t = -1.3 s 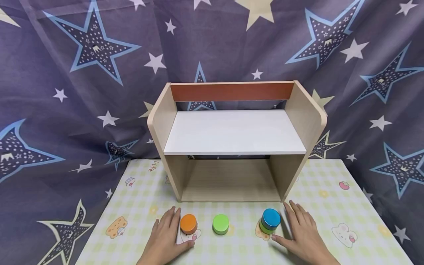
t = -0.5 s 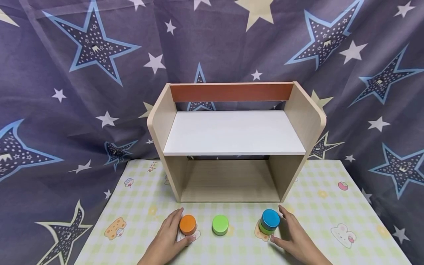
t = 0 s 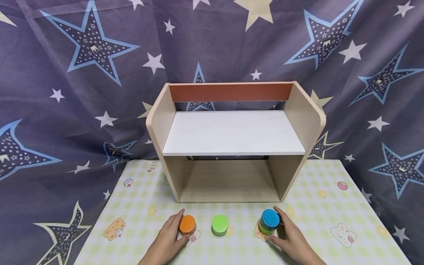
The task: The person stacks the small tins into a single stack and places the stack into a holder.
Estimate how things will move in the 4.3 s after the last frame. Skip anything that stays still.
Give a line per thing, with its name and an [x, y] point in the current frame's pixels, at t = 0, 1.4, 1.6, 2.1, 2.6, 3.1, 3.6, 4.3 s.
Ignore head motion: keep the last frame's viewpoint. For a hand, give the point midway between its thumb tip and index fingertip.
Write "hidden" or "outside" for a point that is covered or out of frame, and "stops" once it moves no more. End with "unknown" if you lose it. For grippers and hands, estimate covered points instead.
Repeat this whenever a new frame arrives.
orange tin: [187, 225] [189, 223] [192, 221] [200, 218] [209, 215] [218, 214] [223, 215] [231, 215]
left hand: [183, 221] [184, 218] [187, 217] [195, 213] [204, 210] [213, 209] [219, 210] [226, 210]

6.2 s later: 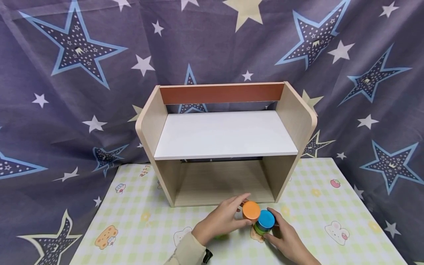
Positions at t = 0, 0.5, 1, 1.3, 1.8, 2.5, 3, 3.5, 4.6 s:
orange tin: [251, 211] [261, 214] [266, 215] stops
left hand: [246, 207] [256, 209] [261, 210] [264, 211] [259, 208] [224, 208] [210, 214] [207, 221] [209, 223]

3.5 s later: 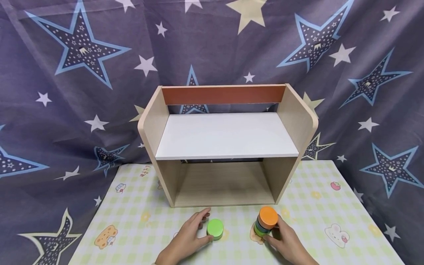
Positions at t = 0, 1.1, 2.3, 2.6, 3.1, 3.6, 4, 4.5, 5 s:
green tin: [215, 229] [217, 229] [219, 222] [223, 219] [228, 213] [237, 210] [247, 207] [257, 206] [267, 208]
left hand: [207, 221] [209, 223] [213, 215] [215, 213] [221, 208] [230, 205] [239, 202] [250, 202] [260, 202]

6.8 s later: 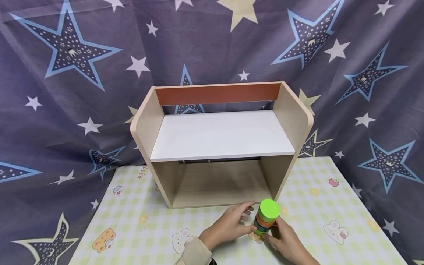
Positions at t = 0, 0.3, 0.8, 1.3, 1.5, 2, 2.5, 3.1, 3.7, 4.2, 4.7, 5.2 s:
orange tin: [266, 220] [266, 220] [266, 220] [266, 220] [266, 220] [265, 221] [264, 220] [255, 218] [240, 219] [229, 220] [224, 218] [224, 213]
green tin: [269, 211] [269, 211] [269, 211] [269, 211] [269, 211] [269, 210] [268, 210] [259, 207] [244, 205] [233, 205] [229, 203] [229, 197]
blue tin: [262, 226] [262, 226] [262, 226] [262, 226] [262, 226] [263, 227] [262, 226] [253, 224] [241, 224] [231, 224] [227, 223] [228, 218]
green tin: [260, 232] [260, 232] [260, 232] [260, 232] [260, 232] [260, 233] [260, 232] [252, 230] [240, 230] [231, 230] [228, 229] [227, 225]
left hand: [250, 213] [250, 215] [251, 218] [254, 219] [254, 219] [254, 219] [253, 219] [246, 216] [234, 217] [225, 217] [220, 215] [220, 212]
right hand: [256, 224] [256, 223] [257, 223] [258, 222] [258, 222] [257, 222] [258, 222] [250, 219] [238, 219] [228, 218] [225, 216] [225, 212]

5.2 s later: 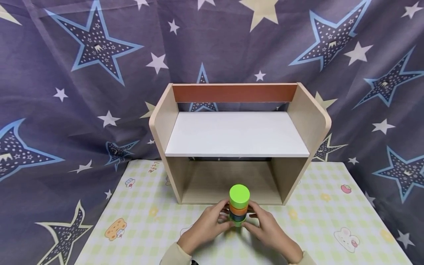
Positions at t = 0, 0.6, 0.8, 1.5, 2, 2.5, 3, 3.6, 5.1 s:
orange tin: [239, 210] [238, 205] [238, 203] [237, 195] [239, 189] [238, 184] [239, 178] [239, 171] [243, 146]
green tin: [239, 196] [239, 190] [238, 188] [238, 180] [240, 173] [239, 168] [240, 161] [240, 152] [245, 125]
blue tin: [238, 216] [237, 212] [237, 211] [236, 204] [237, 199] [238, 193] [238, 188] [237, 181] [241, 158]
green tin: [237, 223] [237, 219] [237, 218] [236, 212] [237, 207] [237, 202] [238, 197] [237, 192] [240, 171]
left hand: [230, 210] [229, 205] [228, 203] [227, 197] [228, 192] [228, 189] [227, 184] [227, 178] [229, 157]
right hand: [235, 211] [236, 206] [235, 205] [235, 199] [237, 195] [238, 190] [239, 185] [239, 180] [243, 160]

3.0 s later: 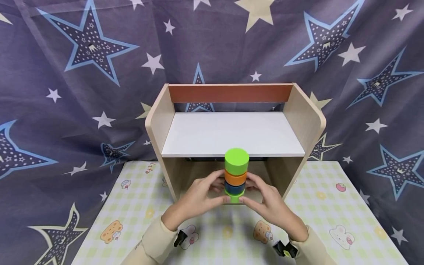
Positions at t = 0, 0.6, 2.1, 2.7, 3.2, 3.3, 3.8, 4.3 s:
orange tin: [236, 178] [235, 171] [239, 146] [240, 134] [238, 129] [237, 128] [235, 124] [235, 122]
green tin: [237, 161] [236, 152] [241, 125] [242, 114] [240, 109] [239, 108] [237, 105] [237, 103]
blue tin: [235, 188] [234, 181] [237, 158] [238, 147] [236, 142] [236, 141] [234, 137] [234, 135]
green tin: [235, 197] [234, 192] [236, 171] [237, 161] [235, 155] [235, 154] [233, 150] [233, 147]
left hand: [224, 184] [224, 178] [226, 157] [226, 147] [224, 143] [224, 142] [223, 139] [221, 138]
right hand: [235, 186] [235, 180] [239, 160] [239, 149] [236, 144] [236, 143] [236, 140] [237, 138]

